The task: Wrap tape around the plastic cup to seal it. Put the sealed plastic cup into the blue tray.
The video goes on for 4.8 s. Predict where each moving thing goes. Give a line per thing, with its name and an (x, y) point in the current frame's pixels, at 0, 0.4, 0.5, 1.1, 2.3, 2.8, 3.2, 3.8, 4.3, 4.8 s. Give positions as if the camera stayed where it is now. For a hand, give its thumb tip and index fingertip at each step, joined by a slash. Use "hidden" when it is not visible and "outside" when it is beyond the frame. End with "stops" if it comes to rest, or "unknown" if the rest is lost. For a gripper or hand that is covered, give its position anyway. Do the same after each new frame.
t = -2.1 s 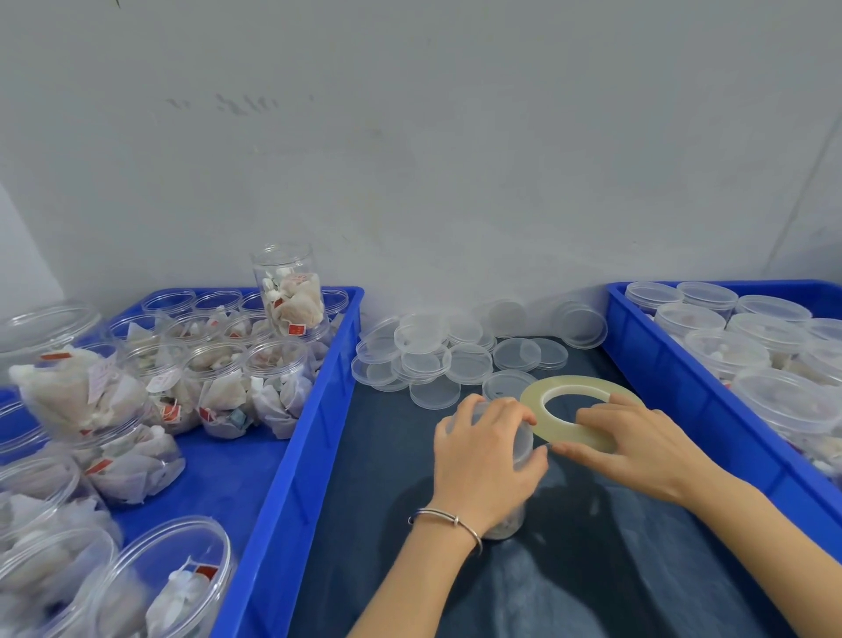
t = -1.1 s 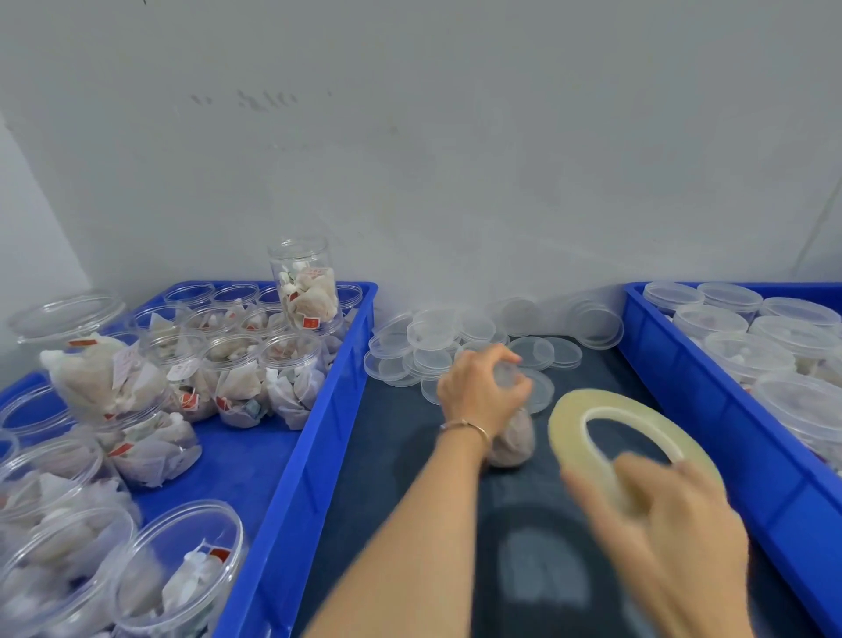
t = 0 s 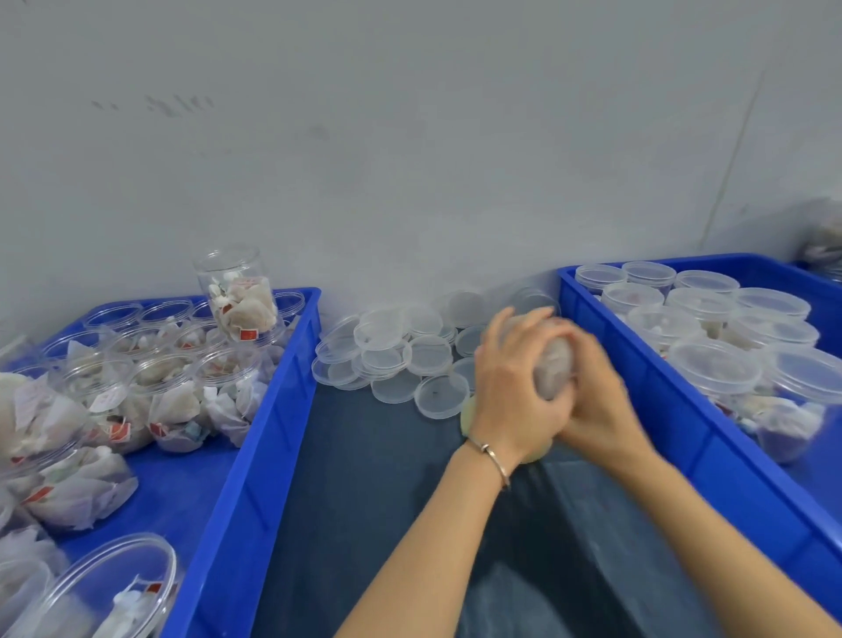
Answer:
clear plastic cup of sachets: (551, 368) (798, 329) (818, 328) (838, 401) hidden hidden hidden hidden hidden hidden
clear plastic cup of sachets: (108, 602) (108, 602) (108, 602) (108, 602) (108, 602) (108, 602) (91, 630) (350, 411) (498, 469) (474, 476)
right hand: (530, 386)/(552, 318) (748, 325)/outside (762, 321)/outside (806, 348)/outside (554, 369)/(559, 327) (168, 519)/(142, 480) (134, 535)/(121, 509) (320, 468)/(380, 352) (461, 510)/(517, 410) (451, 526)/(500, 416)

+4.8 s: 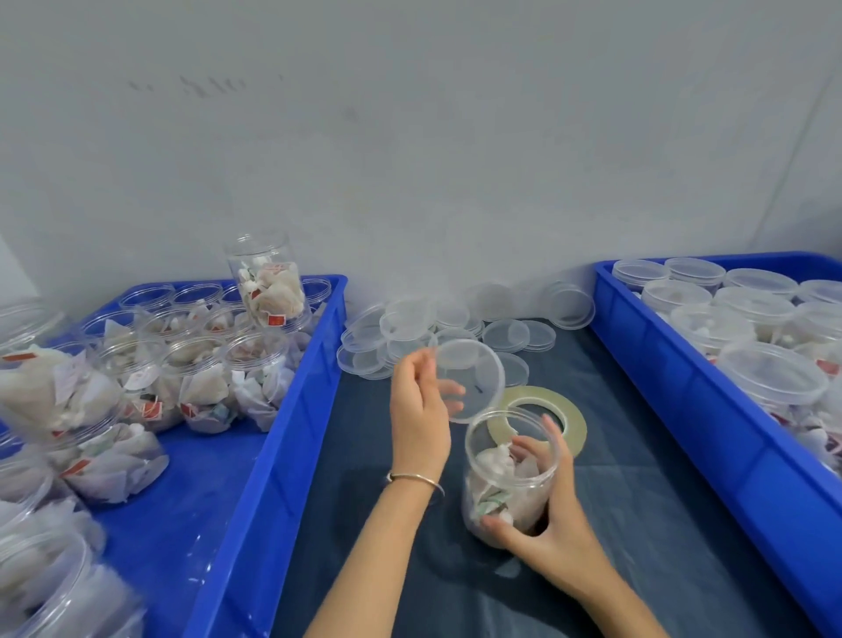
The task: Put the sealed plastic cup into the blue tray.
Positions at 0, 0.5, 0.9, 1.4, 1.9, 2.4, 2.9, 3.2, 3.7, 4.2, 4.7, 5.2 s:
yellowish tape roll: (537, 424) (537, 424) (537, 424) (537, 424) (537, 424) (537, 424) (537, 424) (537, 424) (534, 423) (594, 433) (575, 485) (605, 513)
clear plastic cup of sachets: (508, 479) (500, 485) (507, 480) (498, 482) (497, 469) (497, 465) (492, 461) (494, 466) (493, 468) (496, 463) stops
translucent round plastic lid: (466, 380) (527, 433) (532, 426) (500, 435) (500, 424) (500, 430) (495, 424) (495, 432) (495, 435) (500, 429) stops
left hand: (427, 359)/(443, 355) (488, 395)/(494, 395) (489, 412)/(526, 392) (482, 423)/(478, 391) (542, 492)/(502, 428) (534, 509)/(496, 418) (495, 466)/(484, 418) (521, 501)/(488, 415) (517, 519)/(484, 439) (529, 522)/(467, 410) (568, 488)/(540, 419) (555, 508)/(552, 466)
right hand: (479, 527)/(534, 416) (468, 528)/(513, 423) (496, 477)/(546, 376) (480, 448)/(492, 419) (456, 426)/(461, 373) (468, 456)/(443, 413) (446, 455)/(476, 438) (456, 455)/(438, 406) (532, 402)/(518, 390) (591, 410)/(613, 457) (584, 536)/(578, 529) (583, 543)/(586, 551)

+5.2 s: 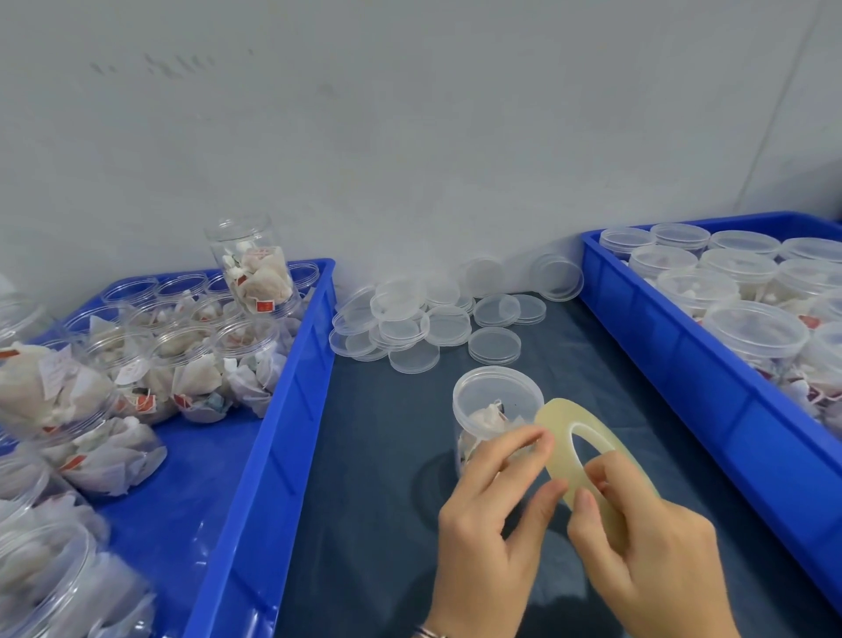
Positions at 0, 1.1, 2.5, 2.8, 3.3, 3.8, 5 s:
yellowish tape roll: (599, 471) (612, 471) (631, 445) (625, 444) (611, 440) (600, 440) (657, 380)
left hand: (549, 466)/(545, 427) (586, 485)/(570, 488) (464, 444)/(459, 456) (459, 443)/(458, 453) (463, 423)/(442, 414) (453, 414)/(462, 380) (531, 452)/(483, 395)
right hand: (578, 497)/(581, 506) (594, 503)/(595, 480) (564, 445)/(538, 395) (565, 442)/(541, 394) (550, 452)/(529, 400) (542, 450)/(525, 398) (621, 402)/(677, 420)

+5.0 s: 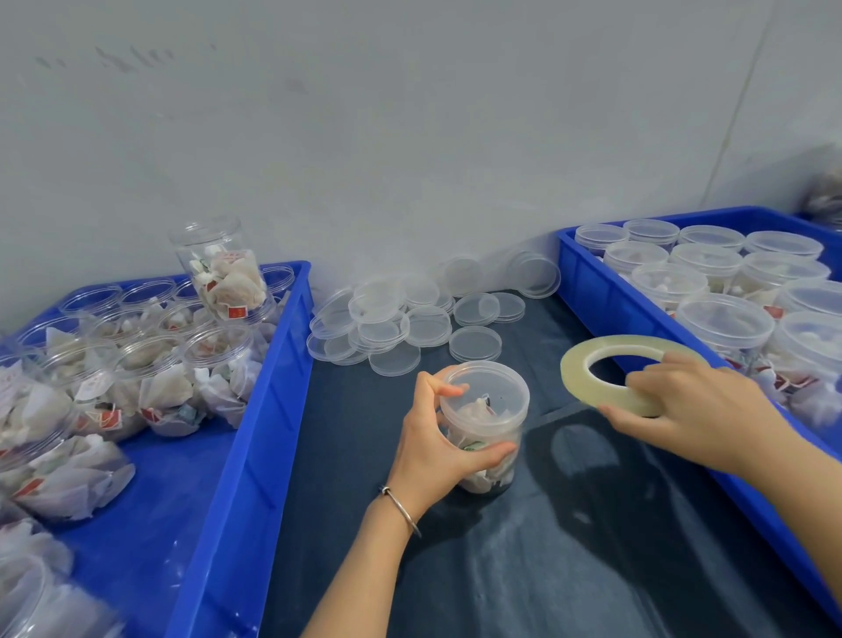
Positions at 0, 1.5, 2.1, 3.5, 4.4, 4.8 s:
yellowish tape roll: (634, 375) (569, 366) (590, 345) (522, 347) (513, 354) (519, 365)
clear plastic cup of sachets: (483, 429) (465, 423) (473, 436) (454, 426) (443, 419) (444, 421)
translucent round plastic lid: (484, 395) (463, 389) (473, 401) (450, 386) (439, 383) (438, 380)
left hand: (514, 452)/(464, 396) (516, 416)/(451, 350) (492, 454)/(472, 368) (472, 414)/(489, 378) (486, 371)/(484, 356) (484, 381)/(456, 347)
right hand: (600, 397)/(654, 414) (526, 410)/(541, 389) (578, 366)/(615, 375) (519, 369)/(536, 368) (489, 373)/(512, 375) (484, 376)/(507, 380)

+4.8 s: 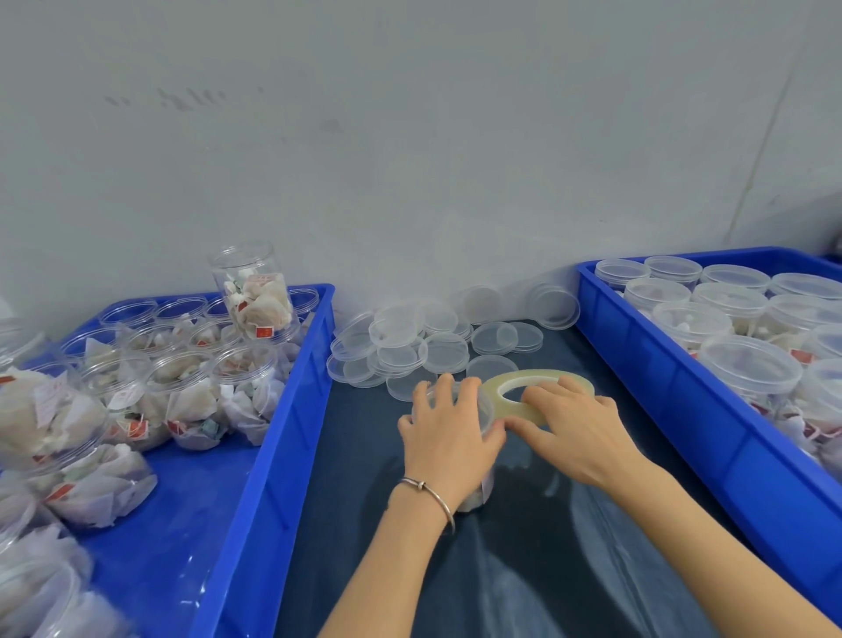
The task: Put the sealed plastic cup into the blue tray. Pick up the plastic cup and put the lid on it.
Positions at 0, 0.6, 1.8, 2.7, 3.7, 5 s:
yellowish tape roll: (537, 399) (576, 405) (536, 436) stops
clear plastic cup of sachets: (460, 451) (475, 437) (616, 364) outside outside hidden
clear plastic cup of sachets: (46, 612) (46, 612) hidden hidden hidden outside
translucent round plastic lid: (455, 409) (478, 390) (608, 349) outside outside hidden
left hand: (501, 413)/(475, 377) (508, 413)/(498, 372) (681, 361)/(641, 307) (835, 464)/(750, 379) (689, 431)/(664, 384) (109, 574)/(118, 540)
right hand: (502, 408)/(525, 413) (518, 417)/(545, 438) (600, 400)/(648, 316) (841, 376)/outside (805, 412)/(832, 336) (169, 507)/(159, 471)

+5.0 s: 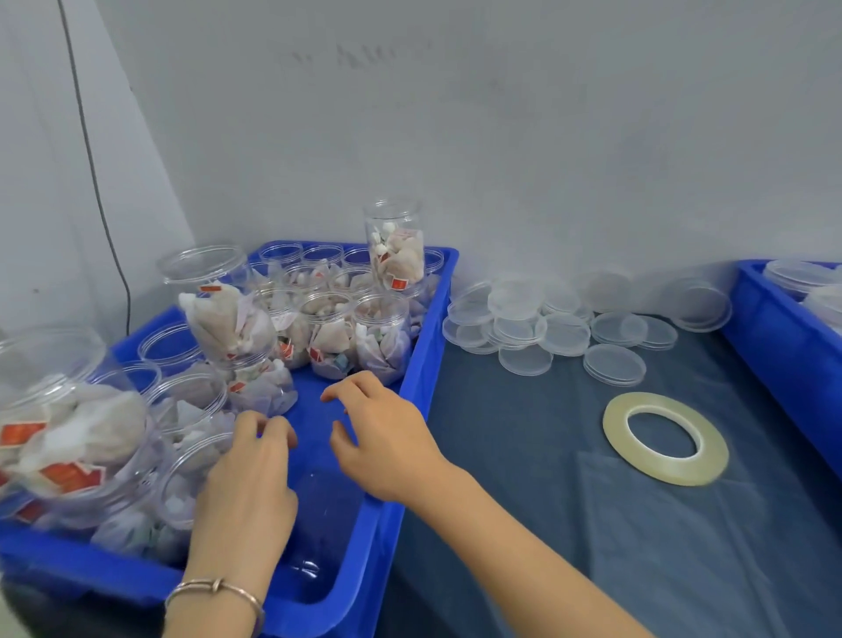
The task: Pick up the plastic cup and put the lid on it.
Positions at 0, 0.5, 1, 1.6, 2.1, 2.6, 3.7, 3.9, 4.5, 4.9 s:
clear plastic cup of sachets: (210, 497) (329, 350) (647, 449) (633, 468) (632, 474) (640, 476) (630, 461) (607, 463) (610, 472) (609, 475)
translucent round plastic lid: (525, 359) (525, 359) (525, 359) (528, 378) (633, 410) (644, 434) (626, 424) (606, 428) (620, 435) (615, 432)
left hand: (285, 457)/(293, 432) (391, 378)/(418, 362) (610, 386)/(611, 372) (538, 394)/(532, 381) (590, 358)/(624, 359) (694, 422)/(701, 390) (685, 433)/(617, 351) (636, 475)/(630, 428) (633, 517)/(614, 440) (619, 520)/(613, 445)
right hand: (333, 416)/(324, 385) (357, 403)/(354, 366) (604, 483)/(649, 427) (601, 513)/(638, 430) (598, 506)/(642, 421) (592, 505)/(631, 426) (611, 400)/(599, 349) (541, 430)/(578, 399) (606, 470)/(577, 439) (625, 474)/(570, 450)

